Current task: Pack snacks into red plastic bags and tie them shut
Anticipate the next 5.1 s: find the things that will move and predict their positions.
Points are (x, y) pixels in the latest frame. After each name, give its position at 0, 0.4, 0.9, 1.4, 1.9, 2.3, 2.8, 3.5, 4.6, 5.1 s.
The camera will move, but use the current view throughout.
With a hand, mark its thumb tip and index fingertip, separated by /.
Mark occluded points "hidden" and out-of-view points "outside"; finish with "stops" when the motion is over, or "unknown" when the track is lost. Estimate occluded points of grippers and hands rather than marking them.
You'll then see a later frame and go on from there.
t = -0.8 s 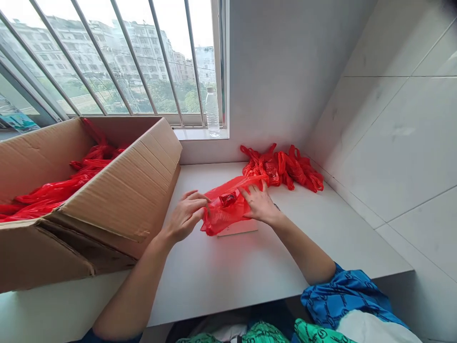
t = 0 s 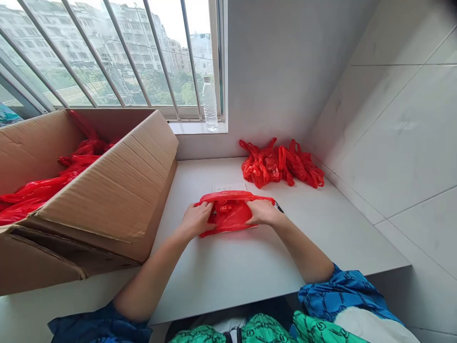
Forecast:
red plastic bag of snacks: (230, 212) (226, 206) (225, 200) stops
left hand: (214, 224)/(214, 213) (213, 209)/(213, 201) (221, 205)/(221, 203) unknown
right hand: (248, 223)/(249, 211) (234, 203)/(233, 196) (232, 209)/(225, 200) (231, 197)/(230, 203) (231, 197)/(231, 204) (229, 200)/(229, 198) (239, 201)/(234, 193) (229, 198)/(229, 205) (225, 209)/(221, 201) (229, 202)/(227, 207)

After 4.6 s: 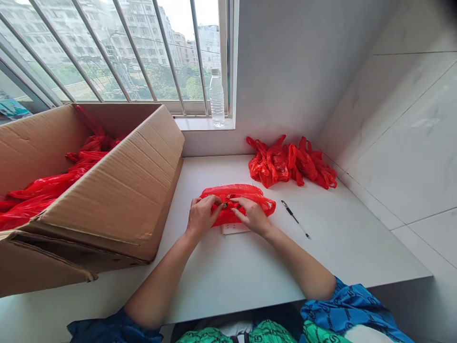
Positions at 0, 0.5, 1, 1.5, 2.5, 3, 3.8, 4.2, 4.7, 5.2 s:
red plastic bag of snacks: (234, 203) (234, 203) (234, 203) (235, 202) (235, 206) (234, 204) (235, 210) (235, 208) (235, 199) (240, 216)
left hand: (221, 204)/(220, 207) (222, 203)/(223, 211) (224, 207)/(227, 205) (223, 204)/(225, 200) (231, 214)/(230, 210) (228, 209)/(231, 213) (201, 204)/(202, 201) (205, 224)/(201, 228) (193, 144)/(183, 127) (234, 171)/(255, 179)
right hand: (233, 209)/(228, 201) (237, 202)/(235, 207) (239, 205)/(235, 202) (229, 213)/(228, 205) (240, 213)/(238, 208) (234, 212)/(233, 205) (275, 199)/(276, 197) (278, 196)/(282, 199) (295, 137)/(286, 137) (236, 183)/(231, 170)

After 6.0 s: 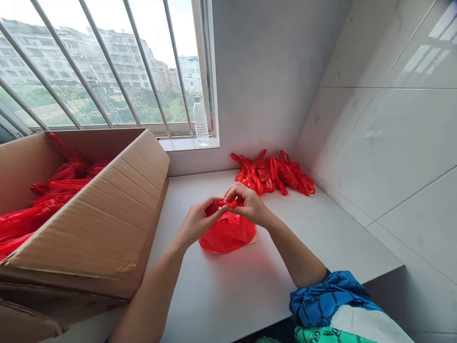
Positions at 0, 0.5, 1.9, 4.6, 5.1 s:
left hand: (227, 210)/(228, 201) (203, 193)/(203, 190) (231, 230)/(226, 214) outside unknown
right hand: (225, 210)/(227, 205) (238, 227)/(242, 227) (228, 235)/(227, 211) (227, 239)/(228, 245) (229, 230)/(228, 232)

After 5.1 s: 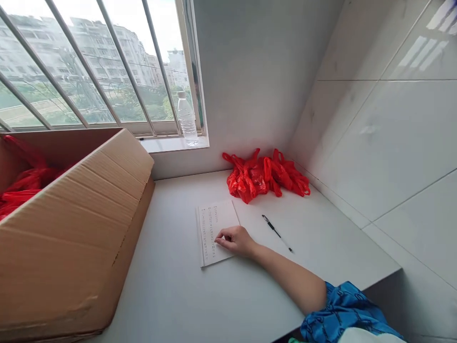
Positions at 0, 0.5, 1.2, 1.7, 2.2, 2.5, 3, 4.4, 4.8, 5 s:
red plastic bag of snacks: hidden hidden (253, 177) (245, 184) (215, 226) (218, 229) (216, 233) (213, 247) (213, 251) (214, 241)
right hand: (216, 242)/(216, 244) (216, 243)/(217, 244) (244, 182)/(248, 179) (254, 175)/(250, 180) (232, 216)/(230, 212) (230, 219)/(230, 215) (227, 225)/(225, 220) (229, 226)/(229, 226) (225, 231)/(223, 230) (229, 226)/(227, 218)

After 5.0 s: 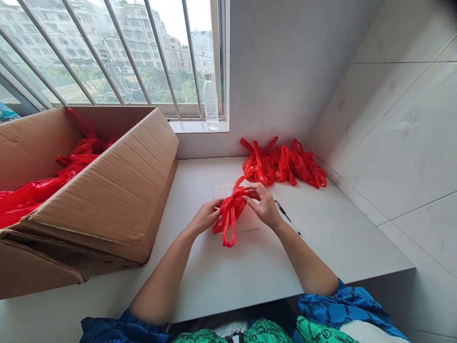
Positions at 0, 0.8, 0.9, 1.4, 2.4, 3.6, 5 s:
left hand: (228, 206)/(234, 203) (224, 199)/(227, 199) (218, 195)/(222, 194) (216, 197)/(217, 191) (240, 222)/(231, 195) (241, 222)/(231, 196) (234, 213)/(234, 211)
right hand: (245, 199)/(244, 192) (242, 197)/(242, 196) (247, 193)/(246, 193) (248, 198)/(248, 193) (229, 209)/(233, 191) (230, 210)/(234, 192) (240, 210)/(239, 208)

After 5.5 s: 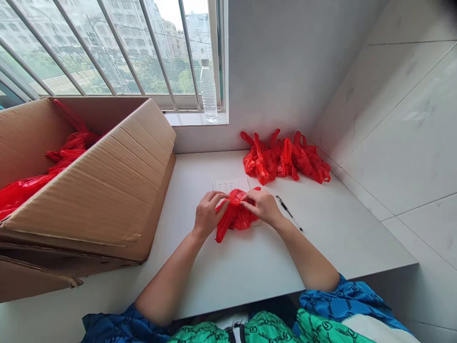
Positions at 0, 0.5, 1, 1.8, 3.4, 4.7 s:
red plastic bag of snacks: (237, 211) (236, 210) (237, 209) (239, 209) (18, 315) outside
left hand: (228, 202)/(230, 199) (232, 207)/(234, 207) (227, 204)/(230, 203) (224, 200)/(225, 198) outside unknown
right hand: (242, 200)/(244, 202) (242, 206)/(242, 208) (245, 200)/(245, 202) (250, 193)/(251, 195) (246, 210)/(249, 212) (245, 201)/(246, 206)

